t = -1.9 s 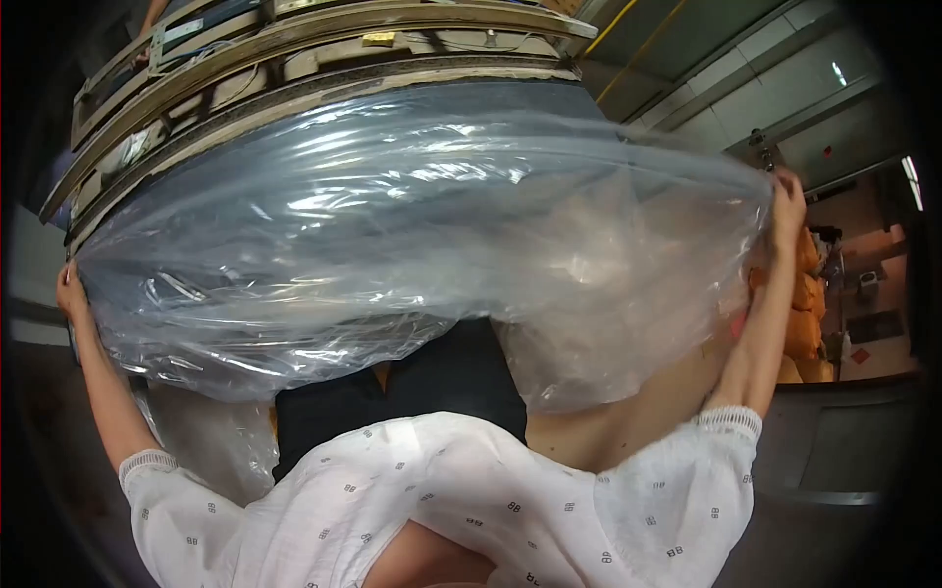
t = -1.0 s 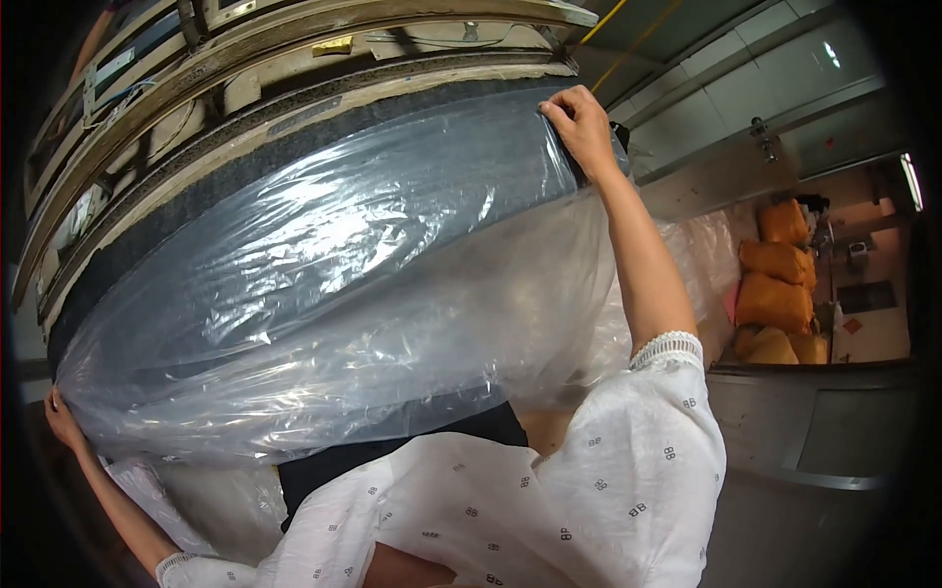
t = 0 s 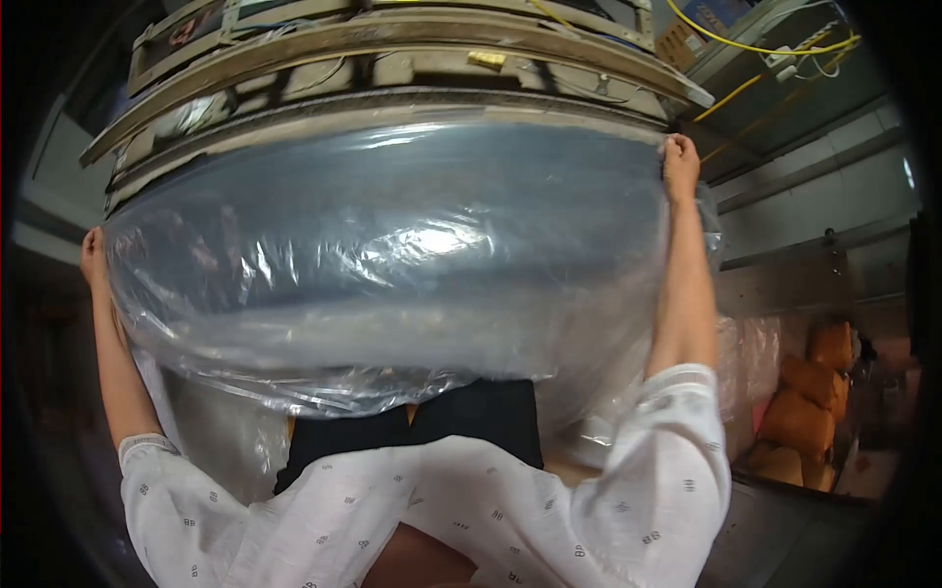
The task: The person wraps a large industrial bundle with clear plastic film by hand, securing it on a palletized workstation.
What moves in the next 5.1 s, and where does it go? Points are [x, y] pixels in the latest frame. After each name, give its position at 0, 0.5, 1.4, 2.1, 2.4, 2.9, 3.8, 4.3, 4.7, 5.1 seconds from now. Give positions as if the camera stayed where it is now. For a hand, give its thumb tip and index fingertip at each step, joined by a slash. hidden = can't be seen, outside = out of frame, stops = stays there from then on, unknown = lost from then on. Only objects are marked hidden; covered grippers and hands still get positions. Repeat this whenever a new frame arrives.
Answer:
clear plastic film sheet: [390, 257] [408, 234] [406, 232] [491, 312] [511, 324] [523, 290] [355, 274] [284, 286] [363, 291] [431, 281]
left hand: [86, 232]/[86, 227] [104, 187]/[105, 184] [65, 206]/[68, 202] [555, 184]/[549, 179] [270, 148]/[270, 147] [98, 317]/[100, 315] [139, 195]/[137, 195] [139, 195]/[139, 192] [131, 192]/[132, 189] [107, 244]/[106, 240]
right hand: [668, 138]/[667, 138] [665, 123]/[665, 127] [663, 138]/[663, 151] [644, 342]/[652, 345] [696, 437]/[698, 433] [677, 213]/[688, 190] [550, 98]/[553, 81] [239, 197]/[229, 191] [794, 314]/[803, 278] [684, 271]/[681, 278]

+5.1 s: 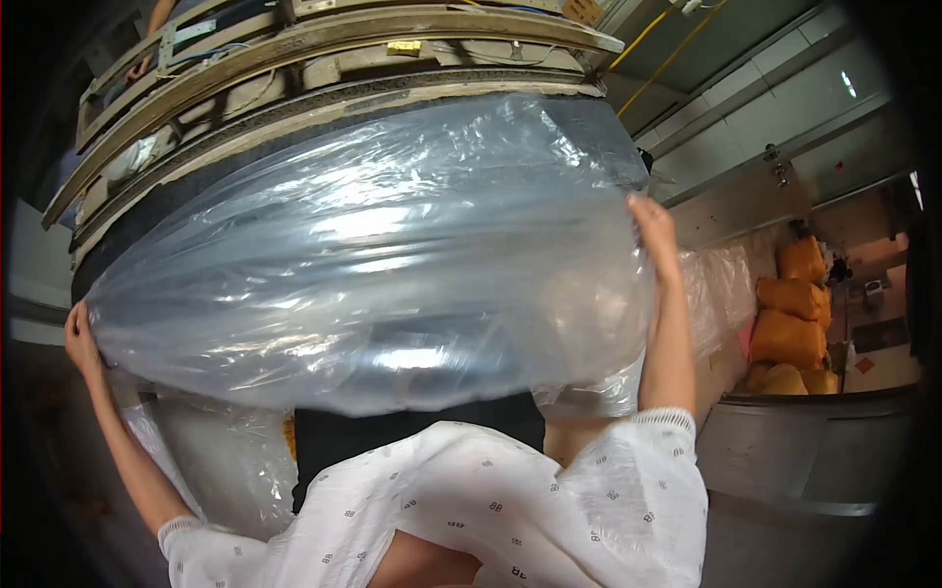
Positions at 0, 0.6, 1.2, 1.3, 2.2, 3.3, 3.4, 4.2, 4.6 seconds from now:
clear plastic film sheet: [390, 257] [372, 268] [356, 275] [360, 281] [351, 237] [328, 280] [330, 297] [478, 265] [488, 260]
left hand: [79, 306]/[78, 304] [77, 318]/[74, 313] [55, 387]/[50, 377] [62, 412]/[58, 402] [83, 227]/[84, 226] unknown
right hand: [631, 200]/[629, 208] [558, 161]/[561, 157] [504, 118]/[509, 109] [504, 111]/[516, 106] [538, 67]/[541, 71] [505, 117]/[499, 119] [463, 151]/[459, 144] [491, 188]/[483, 162] [545, 140]/[541, 121]

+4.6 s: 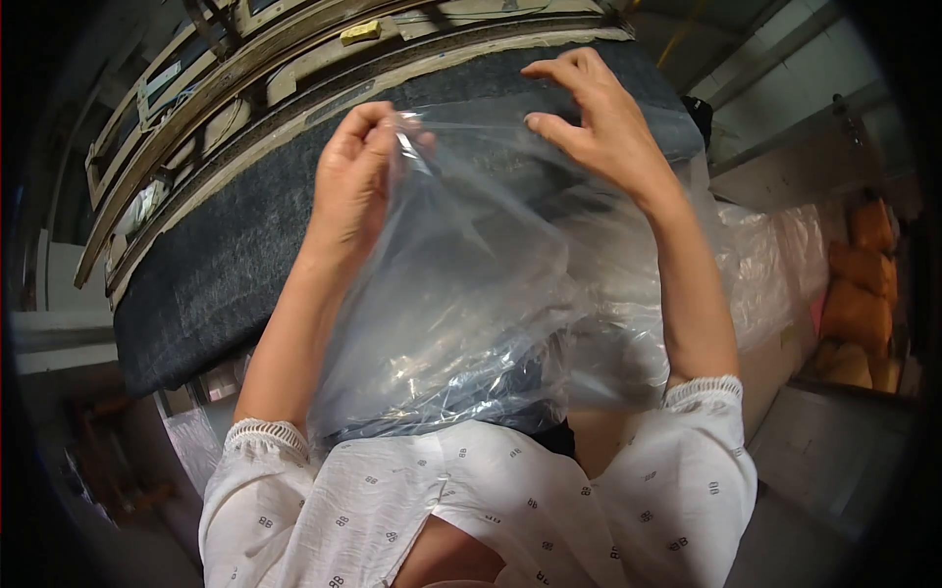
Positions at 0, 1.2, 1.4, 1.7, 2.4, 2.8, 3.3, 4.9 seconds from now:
clear plastic film sheet: [471, 279] [457, 326] [469, 325] [487, 240] [361, 285] [310, 303] [222, 345] [403, 262]
right hand: [532, 114]/[525, 89] [688, 343]/[692, 335] [803, 224]/[798, 210] [732, 61]/[742, 45] [681, 66]/[680, 66] [193, 218]/[202, 216] [240, 381]/[223, 349] [580, 86]/[589, 72]

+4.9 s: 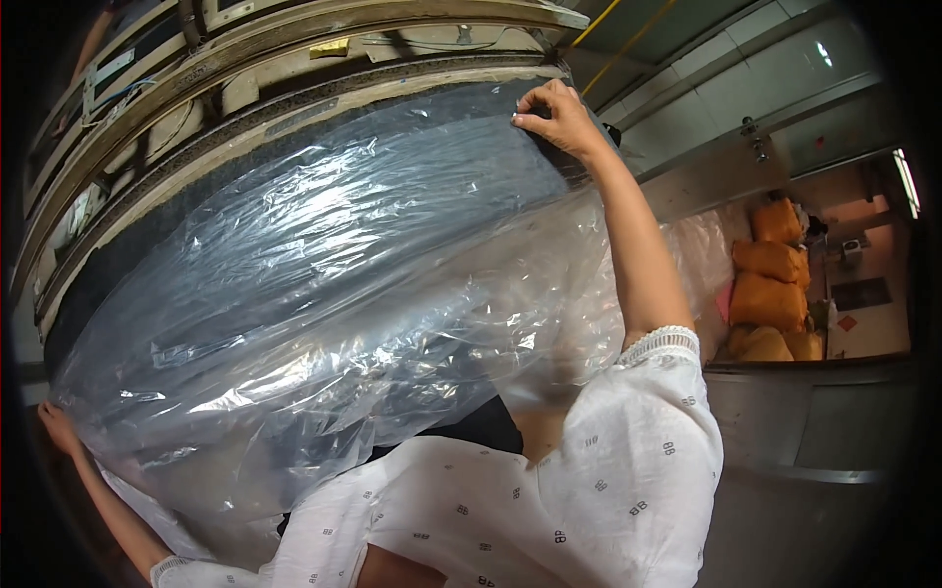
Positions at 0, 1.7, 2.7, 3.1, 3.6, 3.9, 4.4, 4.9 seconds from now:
clear plastic film sheet: [339, 287] [316, 248] [361, 250] [407, 252] [338, 300] [300, 331] [307, 338] [254, 296]
left hand: [45, 400]/[42, 402] [30, 315]/[30, 317] [52, 287]/[49, 272] [225, 213]/[216, 215] [107, 445]/[106, 447] [87, 463]/[88, 459] [155, 525]/[152, 522] [51, 358]/[52, 348]
right hand: [520, 120]/[529, 107] [539, 57]/[553, 61] [523, 147]/[530, 118] [543, 120]/[567, 102] [451, 187]/[457, 131] [413, 196]/[416, 137] [402, 113]/[401, 102] [443, 59]/[451, 58]

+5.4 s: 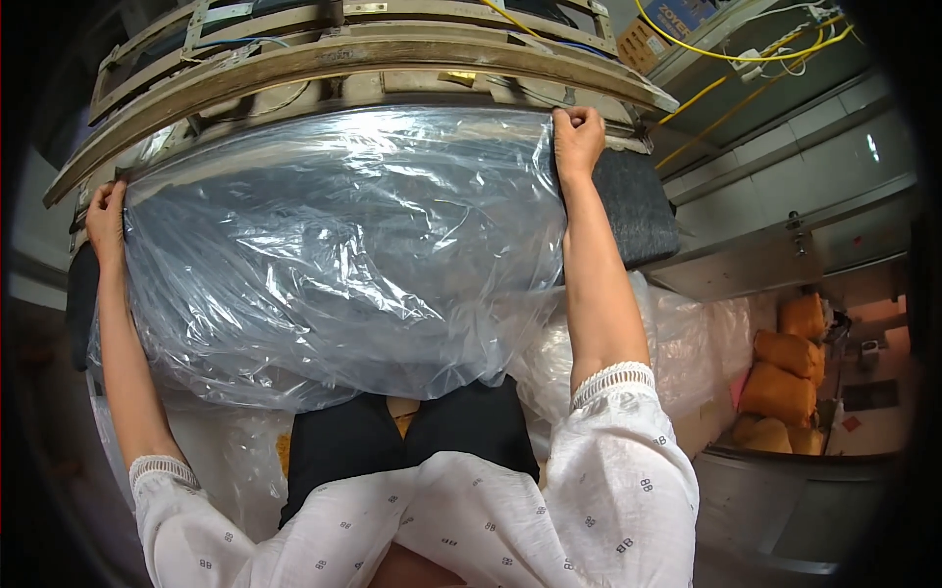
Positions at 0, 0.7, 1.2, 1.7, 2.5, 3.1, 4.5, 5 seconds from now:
clear plastic film sheet: [339, 257] [329, 254] [362, 253] [337, 275] [309, 278] [391, 299] [368, 216] [368, 216]
clear plastic film sheet: hidden hidden hidden hidden hidden hidden [585, 359] [635, 387]
left hand: [116, 181]/[117, 187] [73, 233]/[81, 226] [429, 388]/[441, 359] [134, 359]/[141, 331] unknown
right hand: [556, 113]/[565, 116] [537, 130]/[546, 142] [573, 171]/[572, 167] [563, 222]/[555, 215] [560, 353]/[553, 346] [688, 169]/[703, 172] [593, 355]/[591, 358] [668, 381]/[666, 375]

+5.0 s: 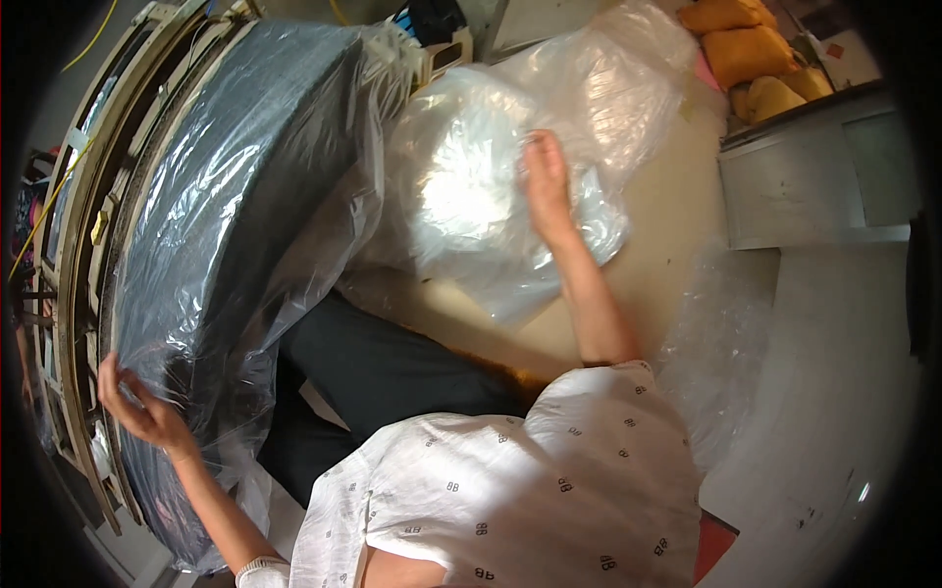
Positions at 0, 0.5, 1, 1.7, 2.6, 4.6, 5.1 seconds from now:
clear plastic film sheet: [243, 250] [243, 250] [243, 250] [243, 250] [243, 250] [211, 347] [254, 338]
clear plastic film sheet: [493, 191] [418, 241] [187, 509] [233, 512] [225, 525] [289, 407] [327, 402]
left hand: [132, 379]/[116, 360] [321, 350]/[324, 342] [102, 496]/[87, 488] [195, 546]/[187, 541] [179, 559]/[182, 563] unknown
right hand: [524, 147]/[518, 143] [441, 218]/[423, 174] [336, 568]/[327, 561] [201, 459]/[166, 453] [176, 457]/[182, 451] [204, 173]/[188, 146] [184, 216]/[171, 205]

